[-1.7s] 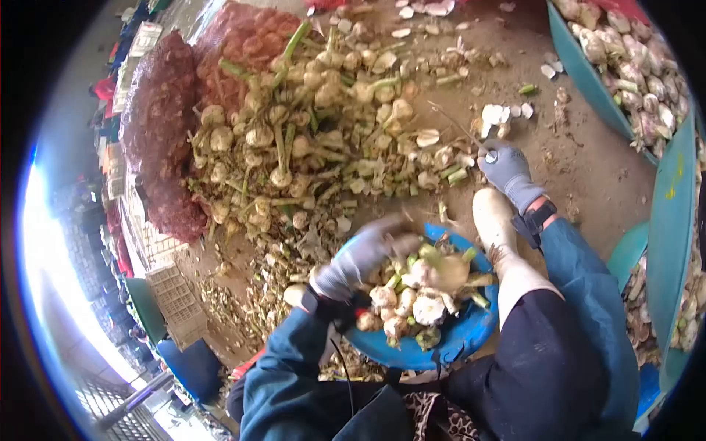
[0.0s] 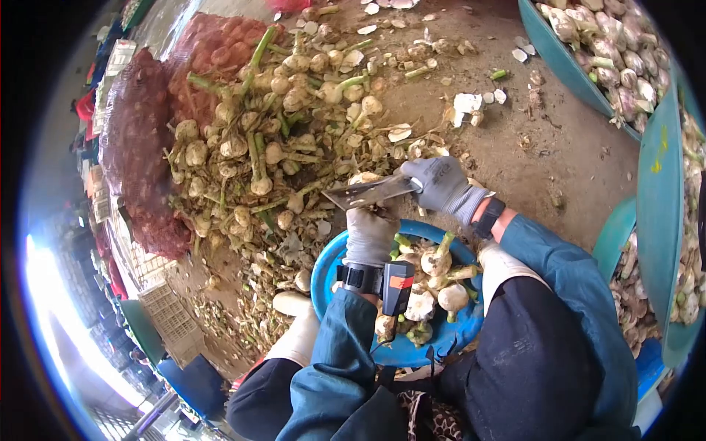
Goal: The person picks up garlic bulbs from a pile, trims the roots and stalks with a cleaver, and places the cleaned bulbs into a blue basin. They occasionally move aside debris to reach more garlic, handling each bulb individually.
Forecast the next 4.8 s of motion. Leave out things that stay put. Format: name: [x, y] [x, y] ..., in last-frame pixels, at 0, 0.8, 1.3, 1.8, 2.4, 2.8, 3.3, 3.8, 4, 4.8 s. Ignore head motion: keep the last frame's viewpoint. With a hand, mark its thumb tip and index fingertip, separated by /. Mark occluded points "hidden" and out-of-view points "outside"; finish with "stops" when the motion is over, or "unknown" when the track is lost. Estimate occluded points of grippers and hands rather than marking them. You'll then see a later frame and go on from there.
steel cleaver: [373, 192] [419, 150] [435, 151] [370, 192] [410, 157] [366, 171] [372, 195] [407, 157] [403, 158] [389, 161]
small garlic bulb: [296, 203] [310, 214] [345, 188] [367, 187] hidden hidden hidden hidden hidden hidden
dirt-streaked garlic bulb: hidden hidden [295, 200] [295, 200] [328, 201] [351, 202] [349, 189] [376, 224] [350, 219] hidden
left hand: [362, 186]/[373, 180] [304, 201]/[312, 201] [329, 175]/[344, 172] [363, 192]/[371, 182] [305, 199]/[297, 187] [345, 185]/[348, 182] [337, 185]/[353, 180] [372, 208]/[383, 204] [338, 199]/[362, 201] [281, 269]/[272, 262]
right hand: [413, 188]/[408, 176] [439, 176]/[439, 165] [449, 167]/[448, 163] [413, 194]/[406, 181] [439, 184]/[439, 174] [409, 179]/[407, 174] [413, 185]/[414, 179] [437, 168]/[436, 163] [428, 173]/[429, 167] [429, 178]/[431, 170]

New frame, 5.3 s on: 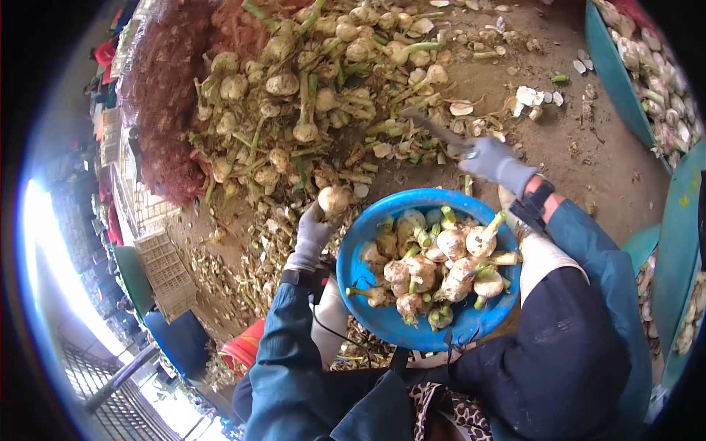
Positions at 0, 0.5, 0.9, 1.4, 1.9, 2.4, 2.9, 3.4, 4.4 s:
steel cleaver: [441, 132] [382, 158] [407, 125] [437, 89] [469, 122] [444, 92] [406, 139] [490, 79] [490, 127]
garlic bulb with pale stalk: [334, 201] [395, 141] [410, 168] [445, 161] [458, 225] stops
garlic bulb with stalk: [304, 131] [304, 131] [304, 131] [304, 131] [313, 123] [392, 153] [403, 128] [468, 147] [422, 246]
left hand: [340, 214]/[334, 200] [412, 165]/[408, 147] [433, 173]/[425, 156] [419, 138]/[446, 137] [349, 130]/[321, 117] [408, 146]/[399, 130] [415, 152]/[414, 133] [447, 146]/[434, 103] [420, 187]/[419, 171]
right hand: [463, 164]/[463, 152] [437, 159]/[436, 147] [487, 137]/[489, 136] [458, 143]/[448, 132] [488, 152]/[490, 148] [465, 138]/[466, 136] [457, 150]/[461, 138] [488, 119]/[471, 120] [507, 156]/[504, 152]

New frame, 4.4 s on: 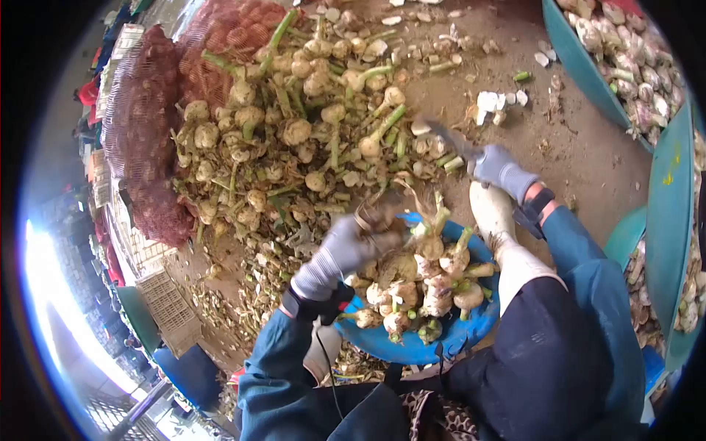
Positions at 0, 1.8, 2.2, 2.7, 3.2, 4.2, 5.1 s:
steel cleaver: [452, 140] [472, 131] [457, 140] [463, 136] [386, 182] [417, 156] [462, 89]
garlic bulb: [316, 181] [403, 283] [403, 291] [403, 291] hidden hidden hidden
garlic bulb with thick stalk: [370, 146] [370, 146] [372, 148] [376, 184] [387, 169] hidden hidden
garlic bulb with stalk: [333, 114] [333, 114] [333, 114] [333, 114] [333, 114] [390, 157] [440, 156]
left hand: [379, 217]/[379, 200] [422, 223]/[417, 217] [381, 153]/[367, 140] [356, 165]/[372, 161] [370, 174]/[388, 168] [405, 173]/[394, 152] [405, 156]/[413, 153]
right hand: [472, 167]/[471, 163] [488, 156]/[487, 147] [477, 162]/[475, 154] [476, 158]/[476, 154] [432, 175]/[432, 165] [441, 174]/[438, 166] [444, 143]/[438, 136]

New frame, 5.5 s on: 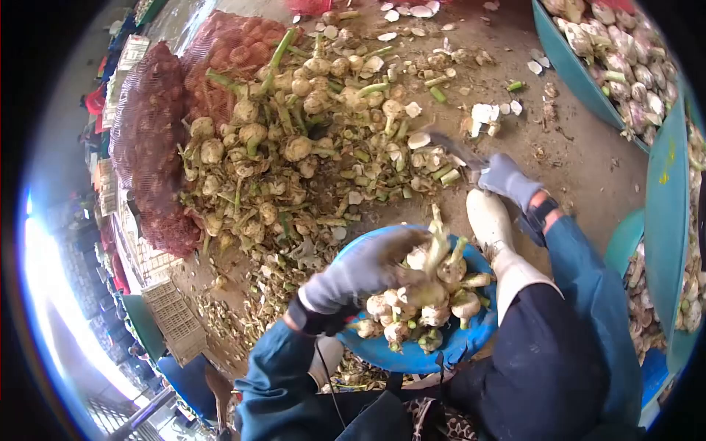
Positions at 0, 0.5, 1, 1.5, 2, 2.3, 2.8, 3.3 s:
steel cleaver: [458, 151] [438, 148] [458, 150] [377, 202] [442, 153] [424, 161] [403, 169] [365, 217]
large garlic bulb: [298, 148] [324, 157] [380, 198] [378, 181] [421, 285] [459, 225] hidden hidden
garlic bulb: hidden hidden hidden hidden hidden hidden [370, 217] [368, 195]
left hand: [420, 256]/[423, 229] [314, 145]/[304, 137] [360, 178]/[376, 172] [367, 188]/[385, 178] [387, 238]/[402, 217] [277, 221]/[266, 200] [362, 195]/[366, 189] [391, 205]/[391, 193]
right hand: [478, 175]/[475, 170] [469, 175]/[469, 169] [477, 167]/[476, 162] [420, 198]/[422, 186] [465, 175]/[464, 168] [452, 188]/[454, 180] [444, 183]/[439, 178] [411, 203]/[409, 194]

